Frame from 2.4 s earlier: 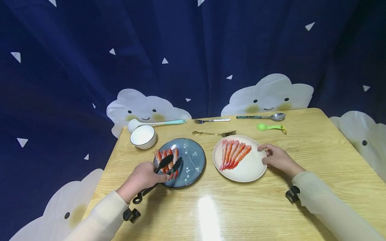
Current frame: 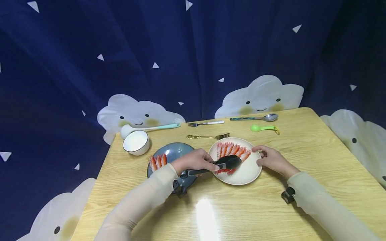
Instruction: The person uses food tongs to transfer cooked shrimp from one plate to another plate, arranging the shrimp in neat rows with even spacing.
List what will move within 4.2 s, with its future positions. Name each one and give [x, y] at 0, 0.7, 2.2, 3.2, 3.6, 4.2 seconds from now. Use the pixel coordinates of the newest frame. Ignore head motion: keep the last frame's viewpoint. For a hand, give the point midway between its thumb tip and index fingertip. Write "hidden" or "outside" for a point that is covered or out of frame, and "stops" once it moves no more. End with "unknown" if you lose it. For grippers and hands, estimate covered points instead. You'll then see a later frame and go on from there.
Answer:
black food tongs: [214, 167] [213, 166] [143, 180] [154, 177] [158, 175] [200, 168]
red cooked shrimp: [164, 161] [164, 161] [164, 161] [172, 170] [177, 167] [220, 168]
left hand: [217, 170] [215, 170] [147, 181] [157, 181] [160, 179] [200, 173]

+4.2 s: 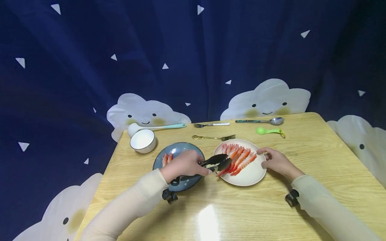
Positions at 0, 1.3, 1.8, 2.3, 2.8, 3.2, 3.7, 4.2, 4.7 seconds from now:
black food tongs: [206, 167] [227, 168] [224, 168] [223, 165] [218, 164] [174, 161] [154, 174] [162, 171] [161, 174]
red cooked shrimp: [226, 168] [251, 167] [251, 168] [249, 165] stops
red cooked shrimp: [170, 159] [170, 159] [170, 159] [170, 159] [170, 159] [170, 159] [170, 159] [183, 166] [181, 165]
left hand: [206, 172] [230, 171] [226, 168] [226, 169] [222, 168] [179, 165] [157, 179] [164, 175] [161, 179]

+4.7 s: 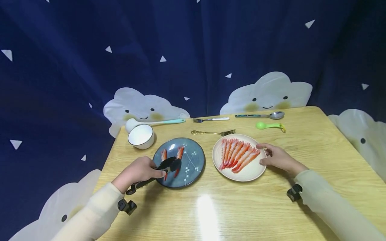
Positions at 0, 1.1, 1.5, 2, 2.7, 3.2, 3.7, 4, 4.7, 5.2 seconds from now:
black food tongs: [159, 170] [174, 164] [209, 166] [225, 168] [225, 168] [215, 159] [163, 160] [143, 169] [145, 178] [158, 170]
red cooked shrimp: [179, 161] [199, 151] [232, 163] [253, 164] stops
red cooked shrimp: [164, 159] [164, 159] [164, 159] [164, 159] [164, 159] [164, 159] [164, 159] [164, 159] [164, 168] [178, 158]
left hand: [160, 175] [178, 169] [212, 172] [229, 171] [229, 169] [216, 164] [167, 163] [145, 173] [148, 182] [160, 174]

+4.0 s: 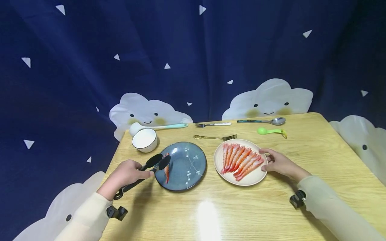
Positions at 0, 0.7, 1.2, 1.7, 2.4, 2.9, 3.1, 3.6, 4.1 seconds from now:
black food tongs: [147, 171] [148, 180] [162, 172] [196, 164] [230, 175] [226, 176] [226, 175] [226, 174] [218, 173]
red cooked shrimp: [167, 168] [167, 169] [182, 160] [219, 154] [256, 170] [255, 172] [253, 172] stops
left hand: [149, 175] [151, 184] [163, 176] [197, 169] [230, 179] [227, 181] [228, 180] [227, 177] [221, 176]

